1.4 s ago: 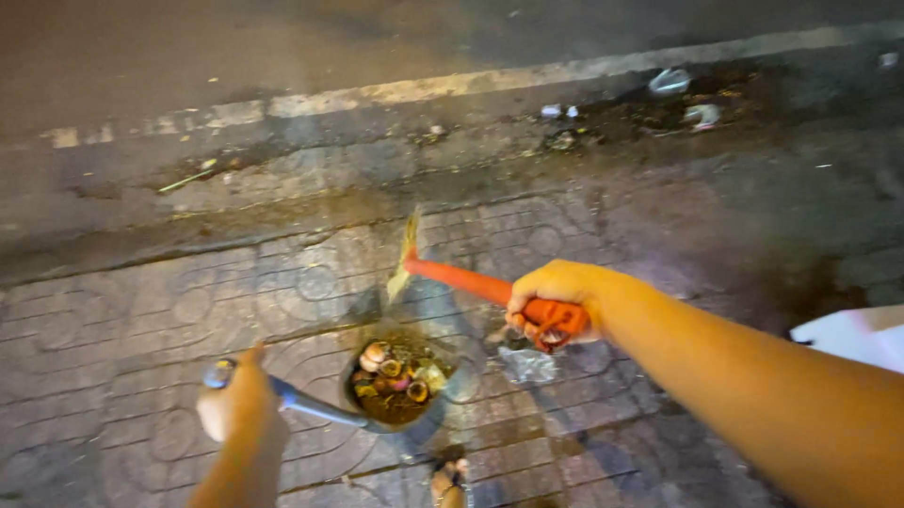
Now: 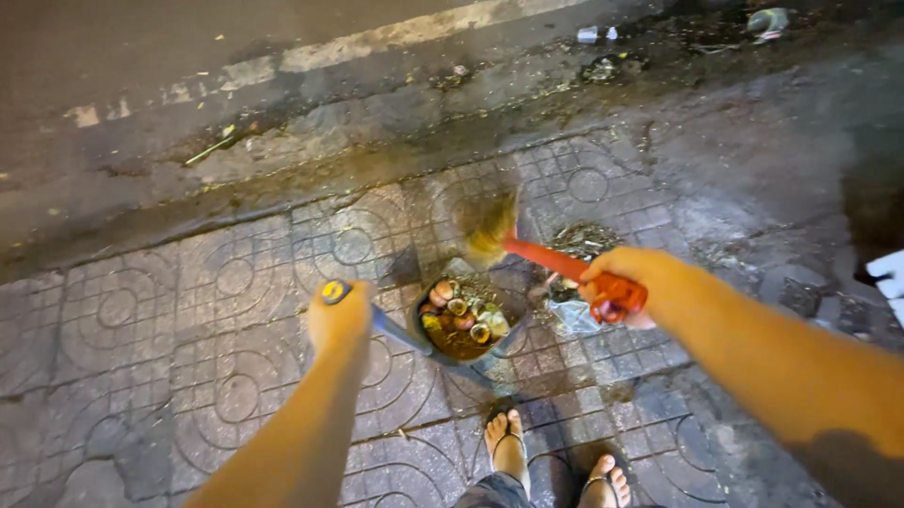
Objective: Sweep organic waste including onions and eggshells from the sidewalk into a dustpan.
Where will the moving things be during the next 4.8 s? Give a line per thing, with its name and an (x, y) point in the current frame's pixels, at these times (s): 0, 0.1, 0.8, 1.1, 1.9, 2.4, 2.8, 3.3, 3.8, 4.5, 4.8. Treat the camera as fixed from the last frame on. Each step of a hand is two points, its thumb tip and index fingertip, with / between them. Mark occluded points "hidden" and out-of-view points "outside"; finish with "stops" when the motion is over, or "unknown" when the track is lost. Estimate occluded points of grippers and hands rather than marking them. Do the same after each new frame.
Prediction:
straw broom with red handle: (540, 255) (551, 258) (555, 244) (588, 234) (633, 334) (689, 280) (636, 288) (793, 361) (767, 332) (697, 281) (678, 311)
long-handled dustpan with blue grip: (463, 319) (462, 317) (468, 313) (463, 315) (478, 319) (479, 312) (481, 309) (495, 321) (478, 296) (489, 289) (503, 291)
pile of onion scraps and eggshells: (579, 254) (579, 254) (579, 254) (579, 254) (568, 274) (593, 262) stops
left hand: (374, 285)/(363, 287) (370, 285)/(365, 287) (381, 288)/(377, 284) (384, 284)/(379, 280) (392, 285)/(387, 278) (391, 275)/(384, 273) (397, 271)/(387, 277) (396, 272)/(391, 285) (435, 212)/(416, 211) (444, 184)/(429, 190) (448, 203)/(432, 212)
right hand: (581, 274)/(579, 282) (582, 283)/(583, 290) (585, 264)/(587, 275) (622, 257)/(624, 266) (766, 417)/(753, 380) (760, 367)/(747, 345) (725, 363)/(697, 334) (837, 448)/(838, 442) (829, 414)/(827, 409) (771, 358)/(753, 337) (727, 392)/(718, 375)

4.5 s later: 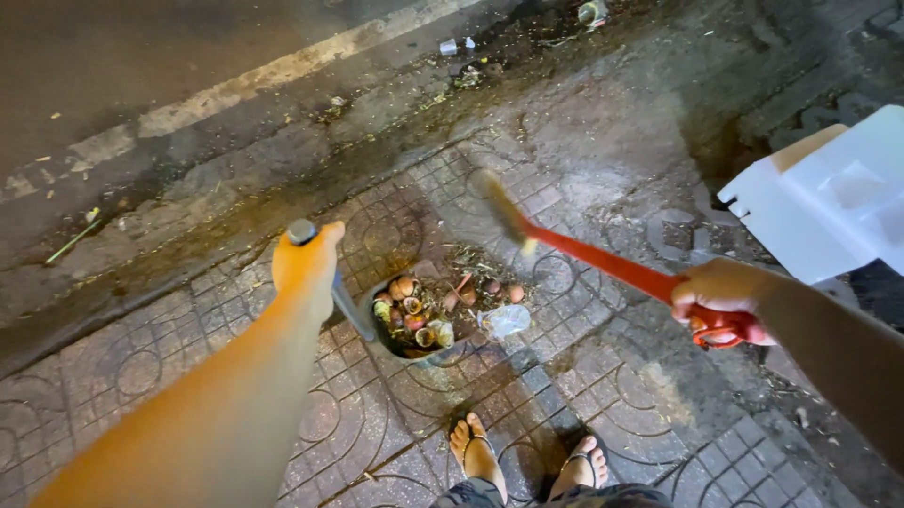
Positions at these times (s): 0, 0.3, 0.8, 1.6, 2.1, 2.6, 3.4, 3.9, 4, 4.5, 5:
straw broom with red handle: (600, 260) (592, 291) (593, 282) (563, 305) (566, 347) (546, 414) outside outside outside hidden hidden
long-handled dustpan with blue grip: (412, 319) (427, 317) (407, 335) (383, 376) (357, 418) (333, 415) outside outside outside hidden hidden
left hand: (338, 226)/(325, 235) (348, 244)/(334, 256) (226, 276)/(240, 295) (399, 478)/(397, 489) outside outside outside outside outside outside outside
right hand: (675, 315)/(659, 298) (649, 356)/(640, 340) (661, 332)/(660, 331) (626, 352)/(628, 350) (652, 398)/(653, 390) (650, 439)/(640, 430) outside outside outside unknown

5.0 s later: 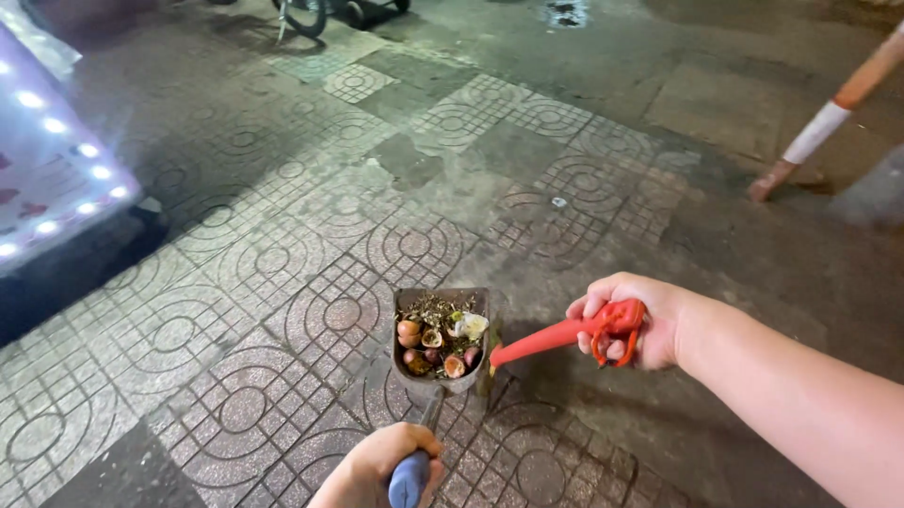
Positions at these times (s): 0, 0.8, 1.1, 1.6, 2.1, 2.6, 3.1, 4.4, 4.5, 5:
straw broom with red handle: (544, 340) (347, 166) (316, 137) (315, 81) (302, 51) (249, 16) (199, 8) outside outside outside
long-handled dustpan with blue grip: (441, 340) (295, 200) (277, 177) (277, 117) (262, 97) (221, 56) (173, 45) (149, 18) (152, 17) (118, 16)
left hand: (435, 442)/(432, 450) (303, 251)/(303, 253) (293, 218)/(289, 221) (289, 154)/(286, 158) (272, 132)/(272, 135) (235, 83)/(233, 87) (193, 71)/(191, 74) (159, 30)/(162, 33) (158, 25)/(162, 29) (128, 19)/(131, 22)
right hand: (587, 312)/(576, 311) (354, 111)/(354, 122) (318, 92)/(320, 103) (316, 56)/(319, 63) (303, 31)/(306, 37) outside/(255, 3) outside outside outside outside

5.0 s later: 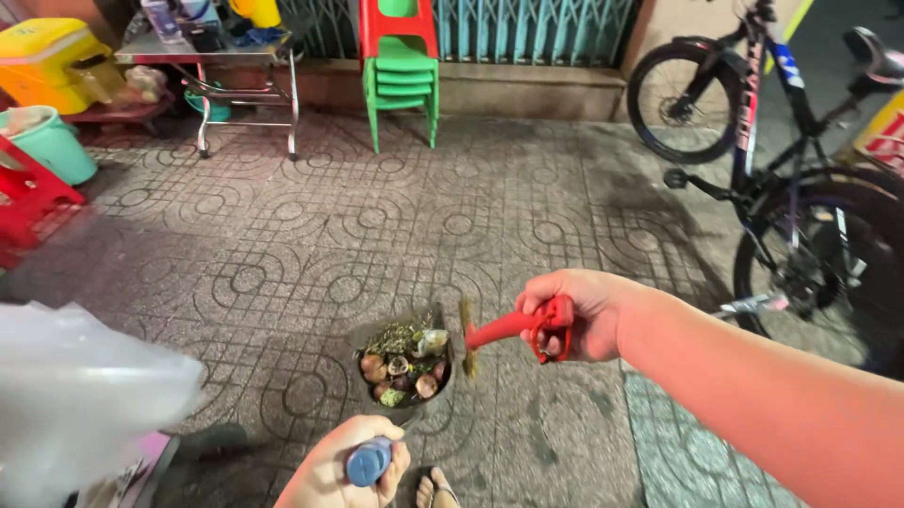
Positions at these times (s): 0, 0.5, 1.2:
straw broom with red handle: (501, 327) (442, 90) (266, 36)
long-handled dustpan with blue grip: (404, 364) (377, 153) (245, 137)
left hand: (381, 448)/(394, 434) (397, 198)/(395, 203) (285, 145)/(290, 149)
right hand: (526, 306)/(524, 306) (450, 68)/(448, 76) (265, 15)/(265, 23)

